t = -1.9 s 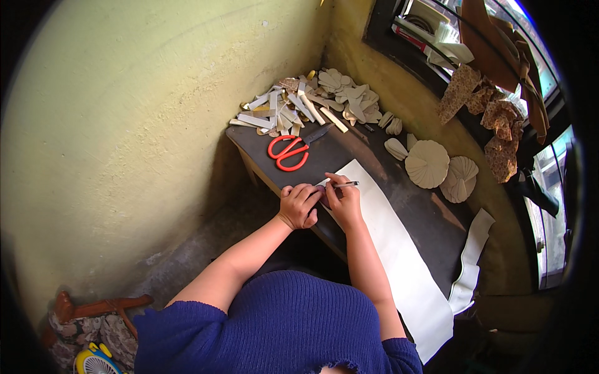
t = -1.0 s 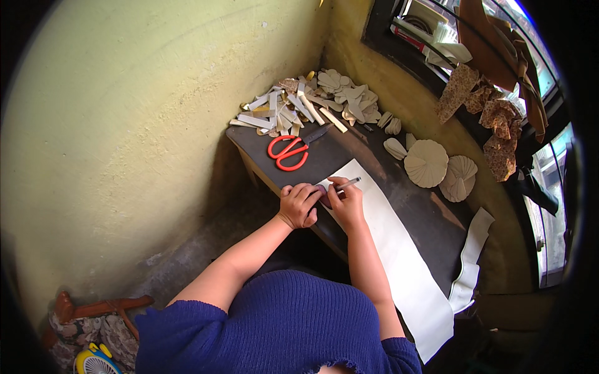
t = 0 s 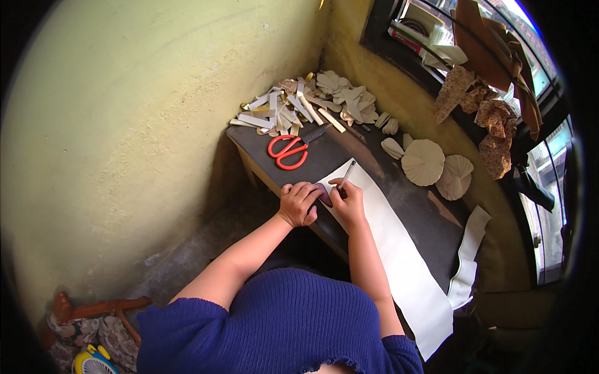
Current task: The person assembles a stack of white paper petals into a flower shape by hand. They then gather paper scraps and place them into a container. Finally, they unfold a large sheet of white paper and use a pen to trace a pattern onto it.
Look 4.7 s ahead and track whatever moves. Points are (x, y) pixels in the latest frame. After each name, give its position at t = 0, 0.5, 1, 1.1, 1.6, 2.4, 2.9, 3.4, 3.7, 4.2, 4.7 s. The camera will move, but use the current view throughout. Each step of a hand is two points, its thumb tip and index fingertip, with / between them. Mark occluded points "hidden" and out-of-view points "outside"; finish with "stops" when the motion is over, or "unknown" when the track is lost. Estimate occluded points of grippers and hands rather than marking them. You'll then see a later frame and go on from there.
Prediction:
pen: (347, 174) (355, 196) (354, 194) (353, 194) (352, 197) (355, 196) (352, 199) (351, 202) (355, 198) (347, 203) (351, 202)
left hand: (317, 208)/(320, 191) (321, 207)/(321, 191) (323, 198)/(318, 193) stops
right hand: (333, 188)/(332, 184) (336, 193)/(338, 190) (335, 192)/(337, 191) (336, 192)/(337, 190) (335, 195)/(337, 190) (338, 199)/(338, 194) (336, 200)/(335, 197) (336, 198)/(336, 194) (337, 199)/(337, 196) (332, 202)/(332, 199) (334, 197)/(335, 194)

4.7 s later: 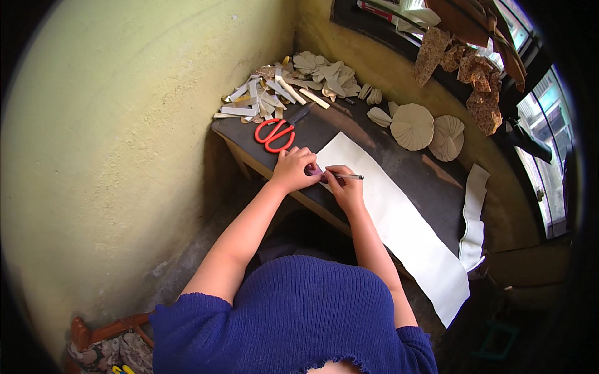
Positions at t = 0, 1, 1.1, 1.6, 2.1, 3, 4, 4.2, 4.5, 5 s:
pen: (346, 176) (345, 177) (342, 180) (341, 185) (341, 185) (351, 171) (345, 168) (338, 160) (346, 169) (338, 168)
right hand: (328, 174)/(329, 170) (328, 179)/(328, 174) (326, 179)/(327, 175) (324, 181)/(324, 176) (322, 181)/(323, 176) (333, 176)/(335, 173) (325, 169)/(326, 167) (321, 162)/(322, 162) (327, 169)/(328, 168) (321, 175)/(324, 170)

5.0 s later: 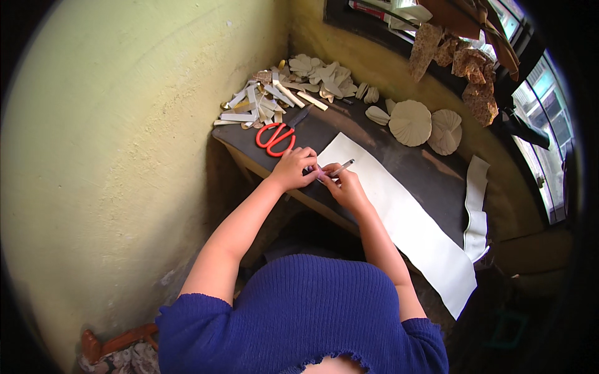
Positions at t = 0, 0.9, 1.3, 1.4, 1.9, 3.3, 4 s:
pen: (341, 168) (334, 166) (332, 170) (333, 170) (333, 173) (342, 182) (335, 183)

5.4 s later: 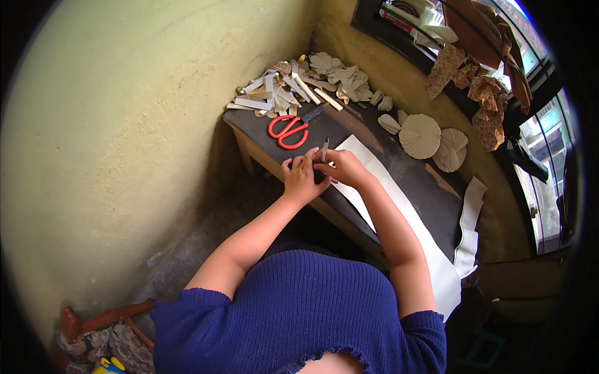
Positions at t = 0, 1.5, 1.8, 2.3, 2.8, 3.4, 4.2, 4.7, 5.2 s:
pen: (325, 151) (327, 154) (329, 155) (330, 153) (331, 152) (333, 148) (338, 148) (377, 161) (369, 156)
purple petal-shaped template: (328, 175) (326, 176) (327, 176) (326, 175) (326, 174) (322, 170) (325, 168) (325, 171) (315, 161)
left hand: (328, 179)/(315, 148) (328, 177)/(314, 148) (329, 177)/(315, 147) (328, 178)/(315, 148) (328, 177)/(315, 148) (328, 178)/(315, 148) (327, 177)/(318, 157) (325, 177)/(320, 159) (316, 166)/(307, 162)
right hand: (319, 167)/(315, 160) (320, 168)/(316, 162) (320, 168)/(317, 161) (320, 168)/(318, 161) (318, 163)/(319, 159) (318, 159)/(320, 157) (325, 155)/(326, 156) (360, 159)/(358, 161) (352, 156)/(351, 158)

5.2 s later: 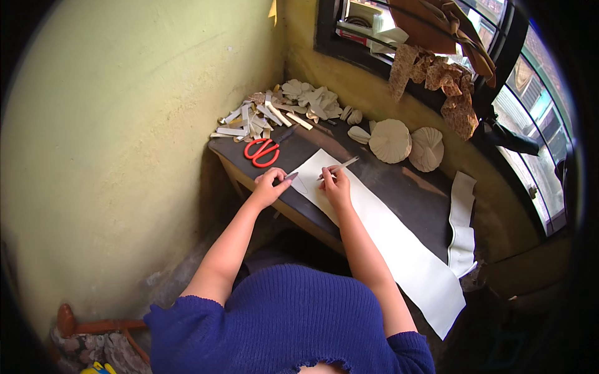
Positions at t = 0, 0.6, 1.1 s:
pen: (340, 167) (337, 173) (327, 181)

